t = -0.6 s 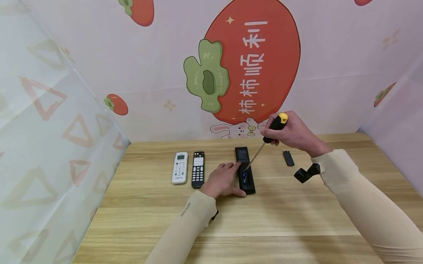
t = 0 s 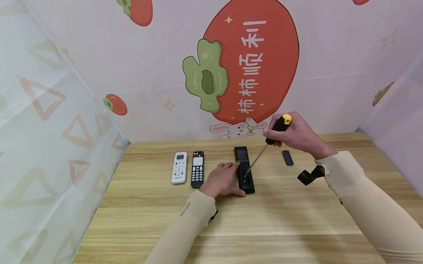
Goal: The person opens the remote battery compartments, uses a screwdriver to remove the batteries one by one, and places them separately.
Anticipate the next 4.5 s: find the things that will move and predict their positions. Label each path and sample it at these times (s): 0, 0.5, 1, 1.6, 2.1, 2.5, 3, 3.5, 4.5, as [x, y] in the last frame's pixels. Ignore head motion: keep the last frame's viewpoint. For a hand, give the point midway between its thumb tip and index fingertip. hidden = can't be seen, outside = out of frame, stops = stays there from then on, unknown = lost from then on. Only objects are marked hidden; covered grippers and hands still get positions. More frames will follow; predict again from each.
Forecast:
right hand: [264, 135] [266, 136] [268, 136] [272, 140] [267, 140] [264, 141] [259, 142] [261, 141] [270, 141]

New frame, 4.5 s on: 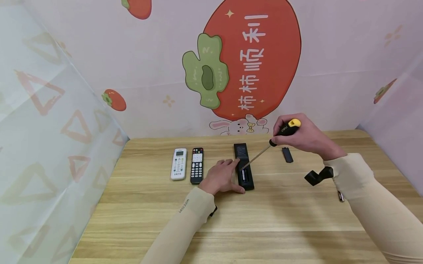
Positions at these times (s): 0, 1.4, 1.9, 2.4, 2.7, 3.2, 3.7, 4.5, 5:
black and yellow screwdriver: [272, 144] [266, 149] [266, 149] [264, 152] [263, 152] [258, 153] [252, 152] [247, 155] [245, 157]
right hand: [270, 138] [264, 145] [263, 146] [260, 149] [260, 149] [253, 156] [247, 157] [242, 160] [240, 162]

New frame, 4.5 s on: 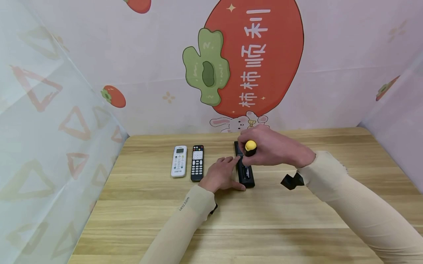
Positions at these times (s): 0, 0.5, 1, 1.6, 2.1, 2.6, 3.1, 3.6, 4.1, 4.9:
black and yellow screwdriver: [249, 153] [247, 155] [242, 156] [247, 154] [256, 150] [266, 146] [280, 144] [302, 154] [317, 158] [319, 163]
blue and silver battery: [247, 172] [248, 172] [248, 173] [275, 170] [282, 165] [288, 159] stops
right hand: [243, 158] [241, 160] [234, 162] [240, 159] [250, 153] [261, 141] [276, 134] [296, 145] [311, 147] [315, 153]

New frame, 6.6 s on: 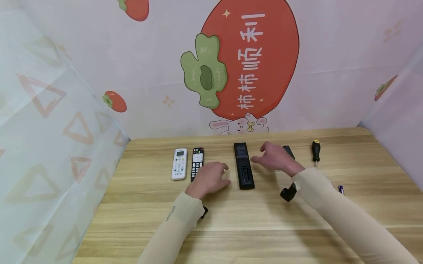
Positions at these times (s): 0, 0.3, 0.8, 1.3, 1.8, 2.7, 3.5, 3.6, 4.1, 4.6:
long black remote: [244, 166] [244, 166] [244, 166] [256, 160] [269, 157] stops
left hand: [226, 176] [227, 186] [226, 187] [227, 186] [227, 185] [227, 184] [208, 164] [205, 162] [199, 161] [198, 162]
right hand: [255, 156] [242, 160] [239, 161] [252, 153] [266, 152] [268, 155] [264, 159] [263, 161] [260, 167] [260, 169]

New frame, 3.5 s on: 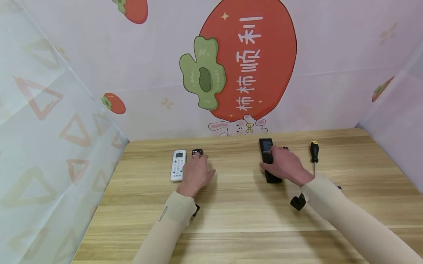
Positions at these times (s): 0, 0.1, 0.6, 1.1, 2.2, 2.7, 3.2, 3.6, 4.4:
black remote with white buttons: [196, 166] [196, 166] [196, 166] [197, 167] [232, 176] [238, 181] [237, 182] stops
left hand: [207, 165] [204, 164] [198, 163] [197, 163] [230, 175] [237, 181] [232, 184] [231, 185] [229, 183]
right hand: [263, 160] [262, 162] [259, 168] [259, 170] [254, 174] [250, 179] [247, 180] [246, 181] [246, 177]

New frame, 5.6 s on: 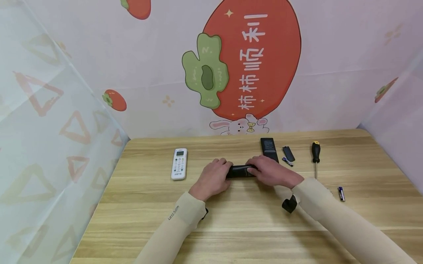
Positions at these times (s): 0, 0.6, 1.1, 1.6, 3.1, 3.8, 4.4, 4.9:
left hand: [228, 174] [228, 174] [228, 176] [228, 178] [232, 180] [231, 173] [233, 168] [235, 169]

